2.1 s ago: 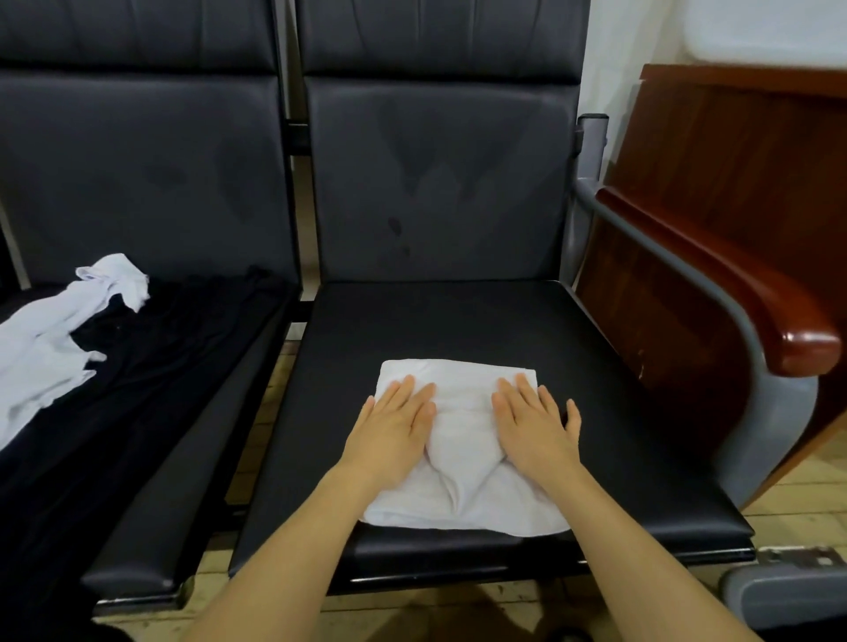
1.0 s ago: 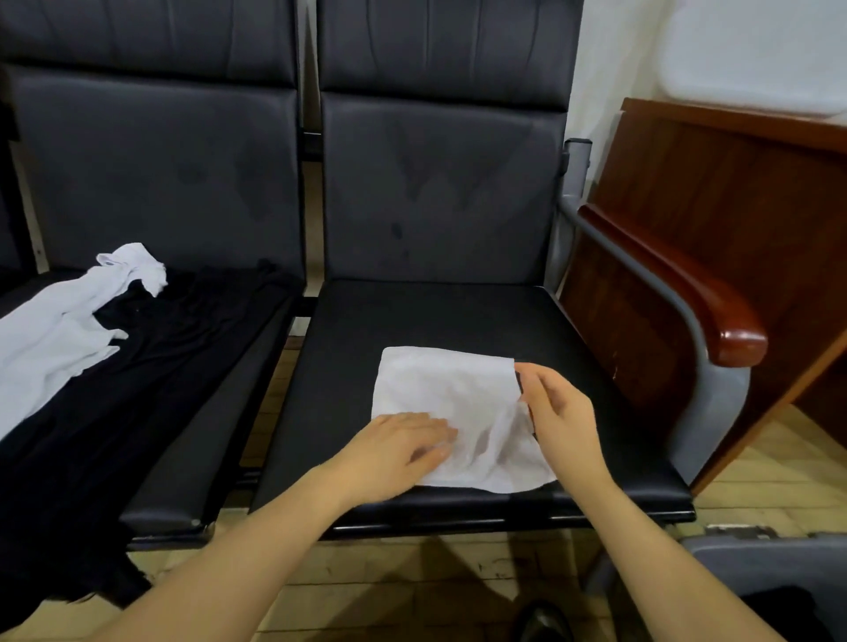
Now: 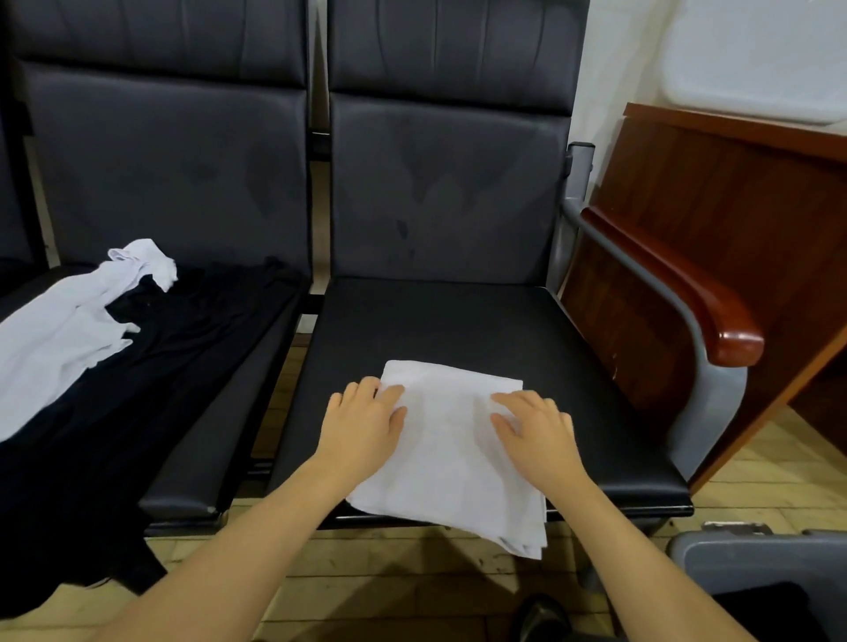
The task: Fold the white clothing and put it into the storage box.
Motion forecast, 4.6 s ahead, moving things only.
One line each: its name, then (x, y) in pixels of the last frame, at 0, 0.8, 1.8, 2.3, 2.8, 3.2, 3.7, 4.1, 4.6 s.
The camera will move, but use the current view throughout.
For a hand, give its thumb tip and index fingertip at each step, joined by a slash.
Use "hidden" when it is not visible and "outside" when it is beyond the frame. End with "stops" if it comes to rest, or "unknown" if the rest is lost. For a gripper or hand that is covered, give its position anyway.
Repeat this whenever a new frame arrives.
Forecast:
folded white garment: (453, 450) (463, 408) outside outside outside outside stops
black shirt with white tag: (175, 397) (175, 397) (175, 397) (175, 397) (175, 397) (175, 397) (175, 397) (175, 397) (150, 408)
left hand: (401, 402)/(400, 379) (416, 352)/(420, 324) outside (815, 613)/(824, 609) (816, 614)/(825, 583) outside (585, 365)/(592, 325) (233, 363)/(239, 331) (123, 425)/(117, 402)
right hand: (496, 408)/(492, 392) (518, 373)/(506, 346) outside outside outside outside (653, 382)/(647, 362) (325, 339)/(327, 322) (186, 399)/(192, 393)

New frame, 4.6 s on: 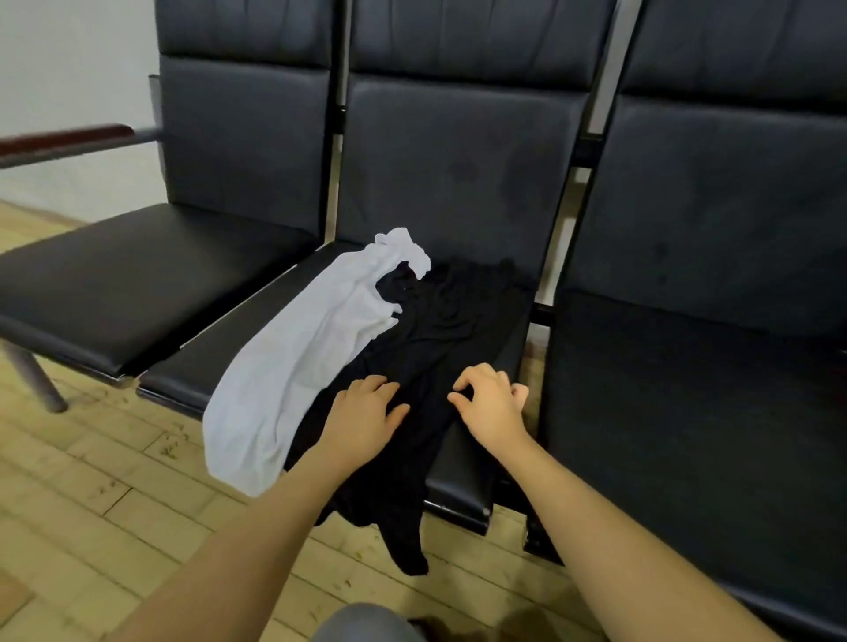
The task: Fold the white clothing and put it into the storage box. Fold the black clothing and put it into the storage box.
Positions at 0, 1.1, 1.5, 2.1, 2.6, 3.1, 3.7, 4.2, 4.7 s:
black shirt with white tag: (423, 390) (479, 418) (554, 398) (731, 453) (636, 558) (575, 556) (690, 499) (791, 329) (732, 405)
left hand: (406, 401)/(396, 376) (467, 389)/(463, 390) (596, 318)/(594, 304) outside/(815, 288) (659, 421)/(656, 393) (650, 425)/(647, 405) (760, 354)/(748, 333) outside (808, 294)/(811, 273)
right hand: (451, 389)/(454, 385) (567, 394)/(551, 390) (777, 335)/(757, 321) outside (806, 457)/(794, 434) (704, 511)/(689, 516) outside outside outside

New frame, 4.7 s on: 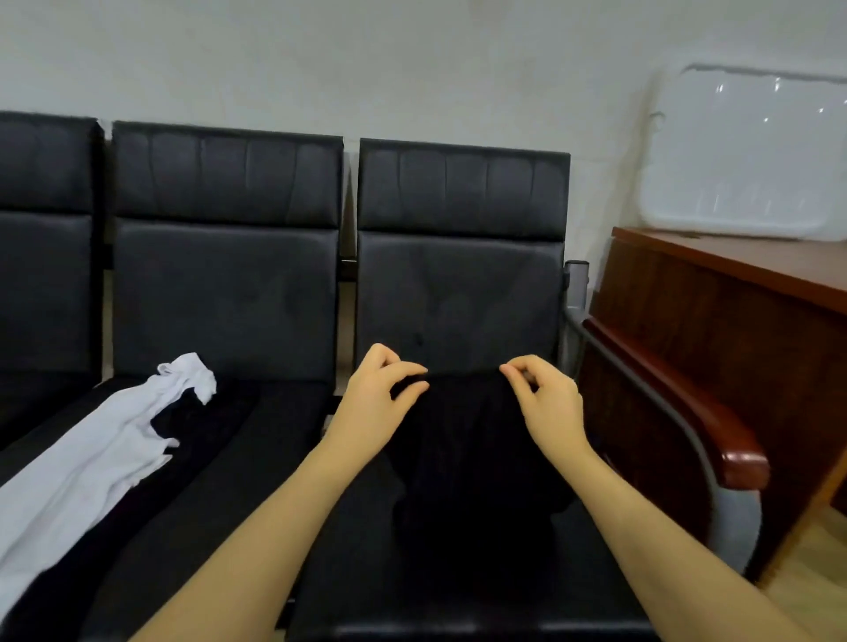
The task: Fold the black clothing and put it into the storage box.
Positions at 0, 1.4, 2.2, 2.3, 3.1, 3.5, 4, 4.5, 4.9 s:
black shirt with white tag: (474, 457) (450, 527) (446, 523) (439, 525) (443, 511) (442, 504) (468, 515) (460, 526) (439, 526)
left hand: (422, 383)/(424, 367) (397, 479)/(402, 474) (377, 435)/(384, 422) (370, 431)/(377, 419) (415, 462)/(420, 455) (494, 540)/(481, 494) (452, 460)/(452, 456) (425, 459)/(429, 460) (405, 468)/(406, 465)
right hand: (505, 368)/(503, 375) (480, 472)/(463, 465) (424, 479)/(421, 471) (406, 486)/(405, 473) (478, 488)/(475, 469) (500, 532)/(504, 507) (529, 489)/(525, 459) (523, 468)/(518, 452) (469, 514)/(488, 485)

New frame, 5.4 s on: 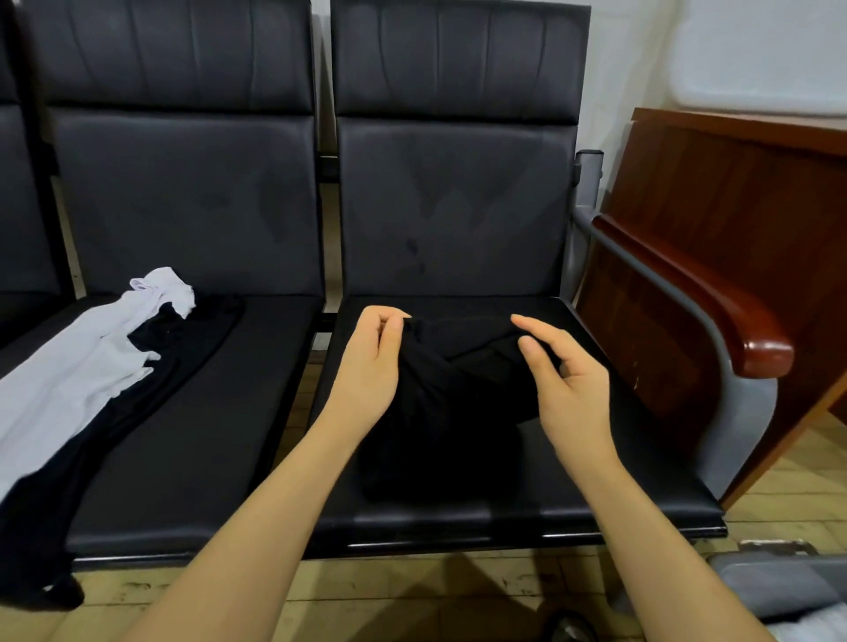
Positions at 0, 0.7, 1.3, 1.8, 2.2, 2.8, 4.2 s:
black shirt with white tag: (450, 404) (479, 409) (436, 437) (435, 439) (461, 450) (460, 456) (426, 450)
left hand: (399, 317)/(412, 321) (403, 302)/(399, 304) (403, 351)/(401, 348) (386, 349)/(384, 347) (460, 402)/(456, 371) (449, 433)/(441, 405) (376, 373)/(368, 369)
right hand: (522, 341)/(511, 314) (557, 271)/(542, 252) (452, 374)/(451, 357) (469, 361)/(461, 341) (471, 362)/(469, 340) (477, 423)/(477, 387) (448, 409)/(449, 396)

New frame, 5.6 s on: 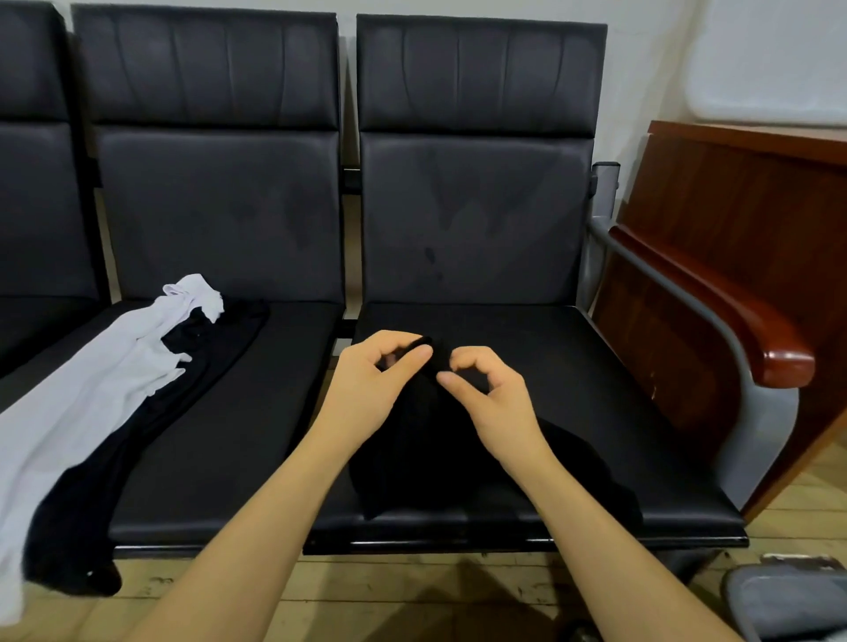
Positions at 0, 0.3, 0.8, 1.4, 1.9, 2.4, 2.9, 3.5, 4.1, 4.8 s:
black shirt with white tag: (457, 443) (465, 432) (465, 451) (455, 439) (486, 463) (494, 457) (489, 462) (457, 472) (421, 477) (475, 444)
left hand: (423, 348)/(432, 340) (431, 346)/(438, 356) (444, 344)/(453, 336) (410, 338)/(416, 334) (485, 388)/(487, 355) (480, 368)/(494, 369) (467, 372)/(475, 369) (378, 451)/(382, 435) (333, 425)/(337, 411) (364, 162)/(371, 157)
right hand: (437, 373)/(440, 370) (485, 343)/(476, 345) (434, 380)/(465, 351) (477, 382)/(474, 363) (503, 384)/(501, 354) (525, 407)/(517, 387) (520, 402)/(508, 388) (484, 398)/(472, 383) (466, 407)/(462, 400) (587, 186)/(573, 173)

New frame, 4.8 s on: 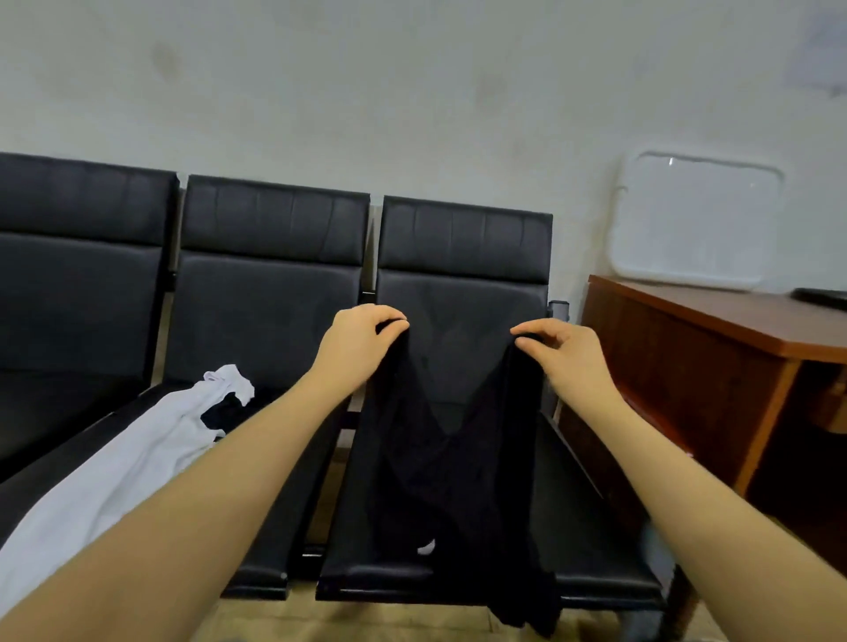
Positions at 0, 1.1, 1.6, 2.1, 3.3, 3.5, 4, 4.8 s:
black shirt with white tag: (457, 483) (466, 490) (448, 501) (457, 514) (457, 552) (455, 565) (462, 568) (473, 560)
left hand: (404, 319)/(406, 314) (394, 354)/(380, 345) (342, 354)/(345, 358) (365, 363)/(360, 364) (380, 466)/(374, 463) (374, 476)/(372, 474) (500, 522)/(497, 494) (498, 500)/(495, 474)
right hand: (518, 339)/(510, 333) (607, 350)/(586, 343) (576, 400)/(580, 395) (610, 389)/(607, 391) (536, 469)/(534, 468) (527, 487)/(525, 485) (537, 497)/(538, 488) (548, 502)/(555, 480)

